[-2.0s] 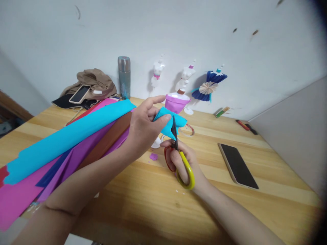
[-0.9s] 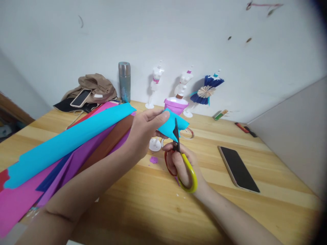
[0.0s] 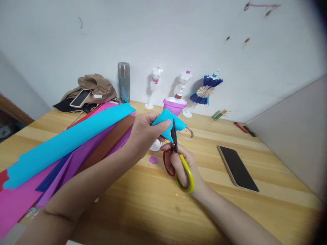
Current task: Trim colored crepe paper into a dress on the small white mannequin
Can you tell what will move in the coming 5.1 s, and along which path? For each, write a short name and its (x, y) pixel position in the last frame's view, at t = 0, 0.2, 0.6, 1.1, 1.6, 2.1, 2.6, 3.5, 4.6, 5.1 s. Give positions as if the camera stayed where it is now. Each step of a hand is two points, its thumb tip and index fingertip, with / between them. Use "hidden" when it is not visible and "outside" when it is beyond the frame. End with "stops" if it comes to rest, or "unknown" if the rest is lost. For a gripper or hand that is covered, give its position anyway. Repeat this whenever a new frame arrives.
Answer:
small turquoise crepe paper piece: (168, 125) (167, 125) (168, 125) (168, 126) (168, 125) (169, 126) (167, 129) (166, 132) stops
left hand: (172, 123)/(172, 129) (173, 125)/(172, 129) (175, 125)/(178, 133) (174, 125)/(178, 132) (173, 125)/(176, 130) (177, 125)/(170, 131) (175, 123)/(170, 134) (171, 127)/(174, 136) (175, 125)/(166, 136) (171, 124)/(164, 133)

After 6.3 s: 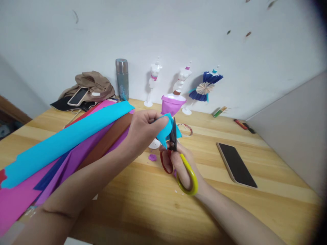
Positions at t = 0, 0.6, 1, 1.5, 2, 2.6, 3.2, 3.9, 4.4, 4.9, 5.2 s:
left hand: (169, 121)/(165, 131) (168, 121)/(163, 130) (168, 120)/(164, 131) (170, 122)/(163, 132) (171, 124)/(164, 134) (170, 124)/(164, 133) (166, 122)/(160, 133) (165, 122)/(158, 131) (166, 122)/(160, 131) (174, 115)/(162, 134) (169, 123)/(164, 130)

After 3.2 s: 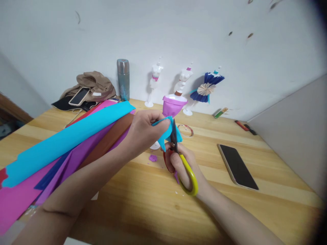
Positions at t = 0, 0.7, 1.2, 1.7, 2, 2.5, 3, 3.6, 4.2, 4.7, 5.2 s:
left hand: (167, 123)/(161, 133) (167, 123)/(159, 132) (168, 123)/(161, 132) (175, 116)/(163, 135) (170, 124)/(165, 131) (169, 124)/(162, 131) (167, 125)/(160, 132) (166, 127)/(160, 133) stops

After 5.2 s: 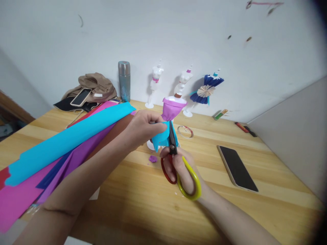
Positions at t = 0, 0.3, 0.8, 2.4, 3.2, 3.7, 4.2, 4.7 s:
scissors with red and yellow handles: (176, 157) (175, 156) (175, 156) (157, 198) (149, 195) stops
small turquoise crepe paper piece: (160, 136) (160, 138) (151, 125) (161, 139) (164, 150) (164, 155) (178, 137) (180, 132)
V-shaped turquoise paper scrap: (175, 135) (175, 136) (158, 133) (148, 167) stops
left hand: (164, 128)/(161, 133) (163, 130)/(161, 135) (155, 117)/(153, 123) (168, 131)/(164, 138) (168, 148)/(161, 151) (168, 151)/(160, 154) (188, 146)/(174, 146) (196, 146)/(186, 144)
right hand: (172, 152)/(160, 160) (169, 151)/(160, 159) (172, 151)/(162, 161) (160, 205)/(145, 180) (163, 161)/(168, 165) unknown

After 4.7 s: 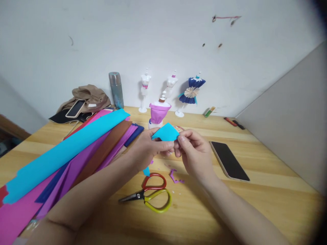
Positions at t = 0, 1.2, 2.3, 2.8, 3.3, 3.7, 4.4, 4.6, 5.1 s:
scissors with red and yellow handles: (146, 195) (146, 195) (145, 194) (160, 172) (184, 137) (184, 136) (171, 149) stops
small turquoise crepe paper piece: (167, 133) (166, 131) (161, 127) (162, 130) (172, 138) (169, 134) (146, 110) (152, 119) (154, 119)
left hand: (180, 144)/(173, 143) (172, 135)/(168, 139) (168, 134)/(156, 136) (164, 137)/(157, 140) (169, 144)/(169, 143) (165, 142)/(163, 146) (154, 120)/(148, 125) (157, 126)/(151, 131) (157, 128)/(152, 133)
right hand: (173, 134)/(178, 142) (169, 137)/(171, 146) (161, 195)/(149, 193) unknown

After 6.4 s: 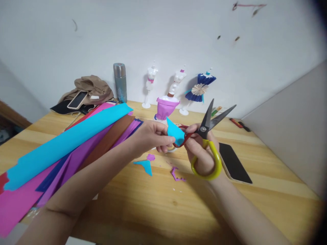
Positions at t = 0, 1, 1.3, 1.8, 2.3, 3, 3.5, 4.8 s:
scissors with red and yellow handles: (204, 137) (195, 141) (177, 154) (179, 148) stops
small turquoise crepe paper piece: (175, 133) (165, 116) (157, 107) (160, 113) (159, 114) stops
left hand: (176, 141)/(173, 144) (165, 120)/(159, 125) (158, 110)/(153, 115) (162, 118)/(152, 122) (161, 118)/(149, 121) (161, 119)/(150, 122) stops
right hand: (181, 139)/(186, 132) (181, 141)/(177, 141) (170, 158)/(160, 154) (172, 150)/(161, 148) (168, 149)/(162, 150) (170, 149)/(162, 150) (171, 148)/(163, 153) (170, 149)/(163, 154)

